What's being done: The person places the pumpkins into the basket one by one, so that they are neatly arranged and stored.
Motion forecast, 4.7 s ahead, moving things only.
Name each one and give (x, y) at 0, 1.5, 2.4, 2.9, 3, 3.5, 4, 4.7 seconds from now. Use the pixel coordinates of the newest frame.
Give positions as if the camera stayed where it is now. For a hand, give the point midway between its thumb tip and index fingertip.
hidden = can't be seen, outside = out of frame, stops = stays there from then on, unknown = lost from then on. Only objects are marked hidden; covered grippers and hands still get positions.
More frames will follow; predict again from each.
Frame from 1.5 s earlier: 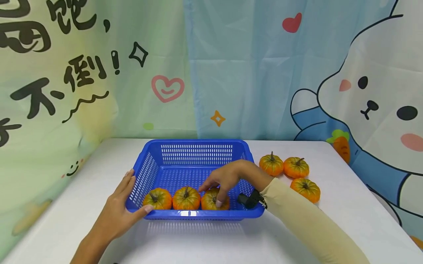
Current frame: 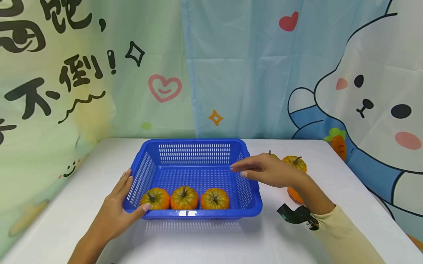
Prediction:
small orange pumpkin: (300, 191) (300, 191) (300, 191) (301, 189) (301, 190) (298, 193) (295, 191) (278, 173)
right hand: (241, 170) (285, 179) (309, 174) (306, 180) (305, 181) (302, 181) (300, 180) (286, 162)

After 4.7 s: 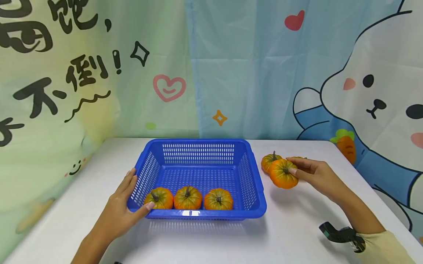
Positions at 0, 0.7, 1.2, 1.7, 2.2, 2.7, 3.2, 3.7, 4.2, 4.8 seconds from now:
small orange pumpkin: (284, 174) (258, 155) (239, 145) (218, 144) (197, 150) (180, 158) (177, 165) (183, 178) (176, 179) (166, 178)
right hand: (291, 163) (267, 145) (248, 136) (226, 135) (204, 141) (187, 148) (183, 155) (187, 167) (187, 169) (181, 173)

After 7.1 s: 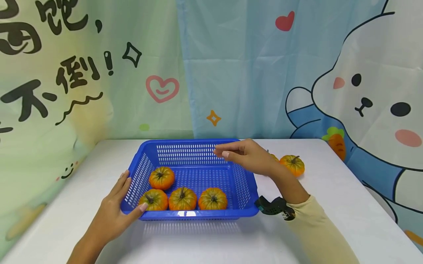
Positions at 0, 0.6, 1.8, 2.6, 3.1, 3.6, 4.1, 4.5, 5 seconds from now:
small orange pumpkin: (269, 161) (269, 161) (264, 164) (260, 162) (258, 150) (253, 139) (239, 135) (227, 137) (209, 146)
right hand: (224, 152) (255, 147) (267, 150) (264, 151) (263, 140) (259, 129) (246, 126) (233, 128) (213, 136)

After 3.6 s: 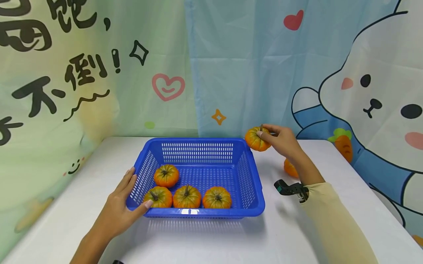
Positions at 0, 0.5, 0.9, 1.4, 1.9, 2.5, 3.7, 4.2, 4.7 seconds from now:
small orange pumpkin: (258, 139) (244, 135) (232, 136) (214, 145) (201, 154) (195, 171) (192, 176) stops
right hand: (264, 128) (251, 126) (238, 127) (218, 135) (204, 145) (197, 163) (197, 155) (213, 150) (235, 151)

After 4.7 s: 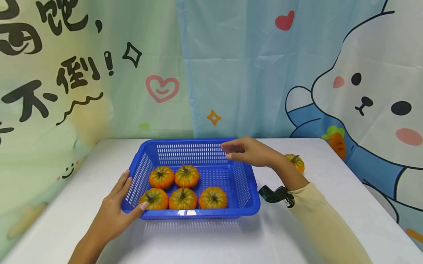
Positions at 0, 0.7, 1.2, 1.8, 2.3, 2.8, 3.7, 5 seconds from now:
small orange pumpkin: (292, 165) (292, 165) (292, 165) (292, 165) (291, 165) (289, 164) (264, 147) (218, 156)
right hand: (230, 151) (266, 145) (285, 147) (304, 147) (294, 155) (294, 153) (267, 138) (221, 148)

